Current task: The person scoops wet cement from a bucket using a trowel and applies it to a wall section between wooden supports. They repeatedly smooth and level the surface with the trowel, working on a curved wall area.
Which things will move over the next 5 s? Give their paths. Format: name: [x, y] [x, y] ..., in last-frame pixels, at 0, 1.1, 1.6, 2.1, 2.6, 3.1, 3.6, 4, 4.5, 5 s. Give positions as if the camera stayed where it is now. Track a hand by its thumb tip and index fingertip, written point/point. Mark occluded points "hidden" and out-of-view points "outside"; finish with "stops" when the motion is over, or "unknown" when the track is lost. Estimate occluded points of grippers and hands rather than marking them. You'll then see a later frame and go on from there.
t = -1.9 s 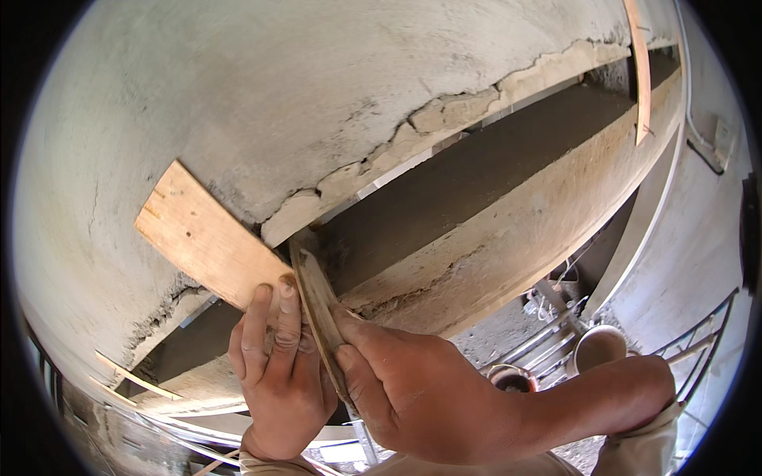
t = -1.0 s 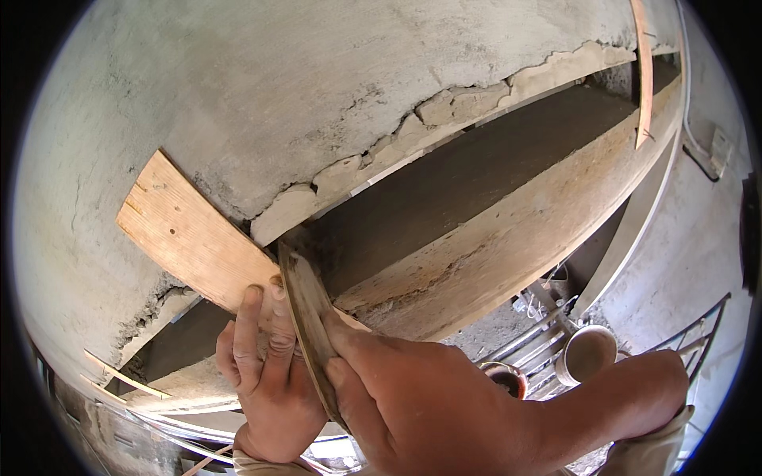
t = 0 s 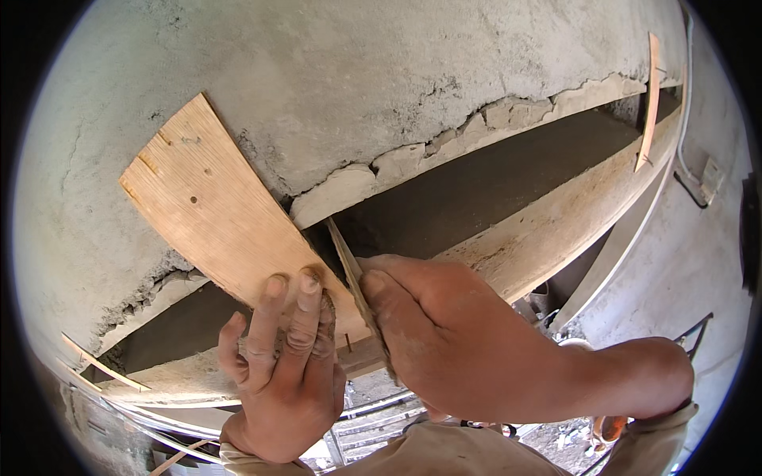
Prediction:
flat wooden smoothing slat: [357, 289] [537, 326] [558, 336] [562, 323] [570, 329] [524, 366] [533, 353] [456, 329] [398, 300] [378, 307]
left hand: [315, 355]/[318, 317] [373, 360]/[389, 323] [336, 262]/[329, 255] [346, 254]/[360, 229] [383, 271]/[403, 234] [358, 410]/[360, 391] [241, 459]/[223, 447] [269, 439]/[258, 419] [315, 336]/[308, 283] [307, 343]/[310, 279]
right hand: [376, 287]/[357, 298] [584, 361]/[550, 322] [594, 352]/[573, 326] [596, 338]/[573, 322] [600, 341]/[577, 331] [559, 367]/[526, 363] [578, 363]/[546, 346] [519, 334]/[450, 324] [426, 300]/[389, 312] [418, 343]/[377, 296]

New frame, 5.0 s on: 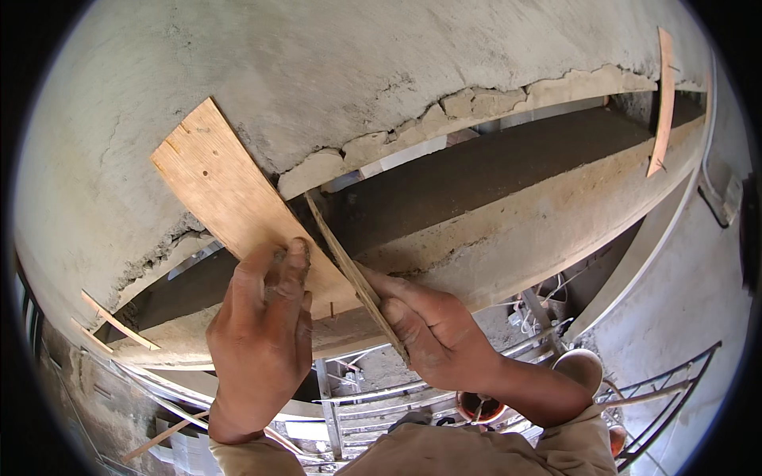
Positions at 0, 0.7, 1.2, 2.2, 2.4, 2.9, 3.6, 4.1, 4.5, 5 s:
flat wooden smoothing slat: [355, 276] [362, 295] [322, 288] [409, 388] [438, 387] [449, 387] hidden hidden [284, 329] [254, 336]
pointed metal trowel: [481, 407] [481, 407] [481, 407] [481, 407] [480, 400] [477, 396] [486, 402] [419, 356] [379, 285] [336, 306]
left hand: [295, 304]/[300, 246] [278, 317]/[290, 258] [287, 315]/[293, 278] [429, 378]/[423, 375] [442, 390]/[438, 387] [456, 390]/[451, 386] [425, 414]/[424, 407] [328, 433]/[349, 403] [274, 328]/[283, 263] [290, 320]/[288, 262]
right hand: [385, 313]/[358, 268] [400, 318]/[373, 273] [372, 332]/[347, 280] [467, 408]/[469, 407] [470, 414]/[475, 415] [473, 409]/[474, 408] [484, 432]/[486, 430] [492, 437]/[493, 387] [482, 403]/[488, 326] [480, 433]/[449, 361]

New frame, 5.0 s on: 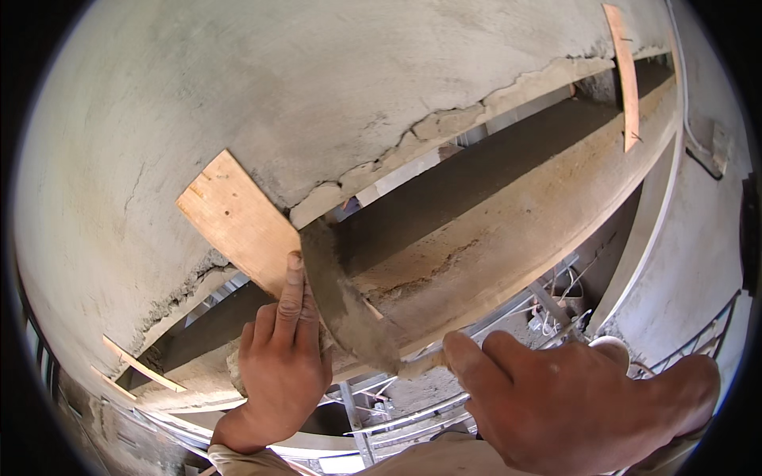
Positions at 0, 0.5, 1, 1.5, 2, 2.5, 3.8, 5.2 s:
flat wooden smoothing slat: [280, 357] [302, 347] [306, 351] [317, 349] [320, 347] [325, 349] [318, 349] [330, 367]
pointed metal trowel: [351, 315] [364, 292] [362, 318] [387, 295] [367, 312] [403, 311] [371, 322] [414, 297]
left hand: [311, 341]/[305, 287] [306, 345]/[301, 282] [308, 341]/[304, 290] [309, 339]/[304, 282] [302, 341]/[302, 291] [313, 338]/[303, 286] [311, 341]/[307, 286] [320, 361]/[330, 300]
right hand: [497, 413]/[456, 349] [468, 378]/[460, 308] [490, 394]/[476, 340] [509, 359]/[489, 297] [508, 368]/[477, 311] [529, 393]/[507, 323] [492, 380]/[474, 327] [531, 385]/[507, 333]

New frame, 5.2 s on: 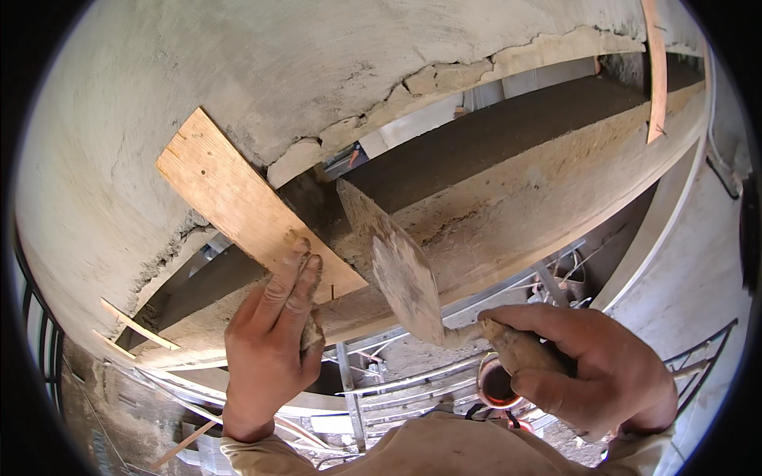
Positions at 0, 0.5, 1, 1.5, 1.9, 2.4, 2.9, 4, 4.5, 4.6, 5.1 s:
flat wooden smoothing slat: [310, 333] [323, 323] [331, 311] [358, 399] hidden hidden hidden [406, 274] [495, 278] [516, 297] [489, 313]
pointed metal trowel: [399, 268] [353, 227] [341, 308] [505, 377] [491, 381] [506, 408] [499, 389] [483, 392] [478, 380] [476, 362] [398, 290]
left hand: [301, 325]/[313, 263] [315, 324]/[320, 287] [325, 311]/[325, 270] [371, 405]/[373, 400] [366, 442]/[365, 446] [395, 372]/[386, 368] [410, 340]/[411, 338] [409, 278]/[408, 278] [500, 283]/[502, 286] [515, 302]/[517, 306] [416, 313]/[402, 327]
right hand: [513, 388]/[497, 321] [469, 317]/[458, 298] [481, 468]/[467, 366] [512, 403]/[513, 403] [486, 408]/[485, 410] [495, 429]/[501, 430] [497, 400]/[497, 402] [465, 392]/[468, 398] [460, 369]/[456, 373] [460, 354]/[456, 359] [374, 279]/[368, 284]

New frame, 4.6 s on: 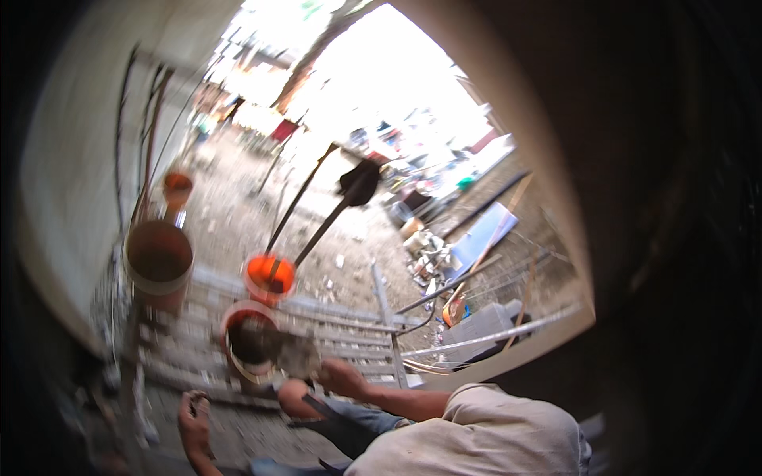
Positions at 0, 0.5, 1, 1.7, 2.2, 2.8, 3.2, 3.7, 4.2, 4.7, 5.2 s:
flat wooden smoothing slat: [196, 411] [281, 385] [416, 322] [456, 296] [472, 343] [644, 270] [639, 277] [641, 271] [642, 261] [645, 269] [646, 270]
pointed metal trowel: [298, 356] [494, 389] [652, 331] [668, 293] [682, 225] [679, 184] [691, 184] [705, 191] [695, 170] [693, 168] [706, 172]
left hand: [203, 404]/[201, 396] [457, 360]/[468, 345] [447, 279]/[435, 279] [458, 255]/[474, 270] [498, 365]/[518, 347] [651, 242]/[633, 210] [644, 249]/[635, 216] [649, 238]/[641, 209] [649, 223]/[643, 203] [653, 232]/[648, 210] [655, 229]/[647, 209]
right hand: [316, 376]/[324, 372] [525, 407]/[537, 385] [634, 361]/[648, 348] [668, 345]/[671, 338] [707, 314]/[713, 293] [715, 240]/[711, 271] [725, 228]/[718, 267] unknown

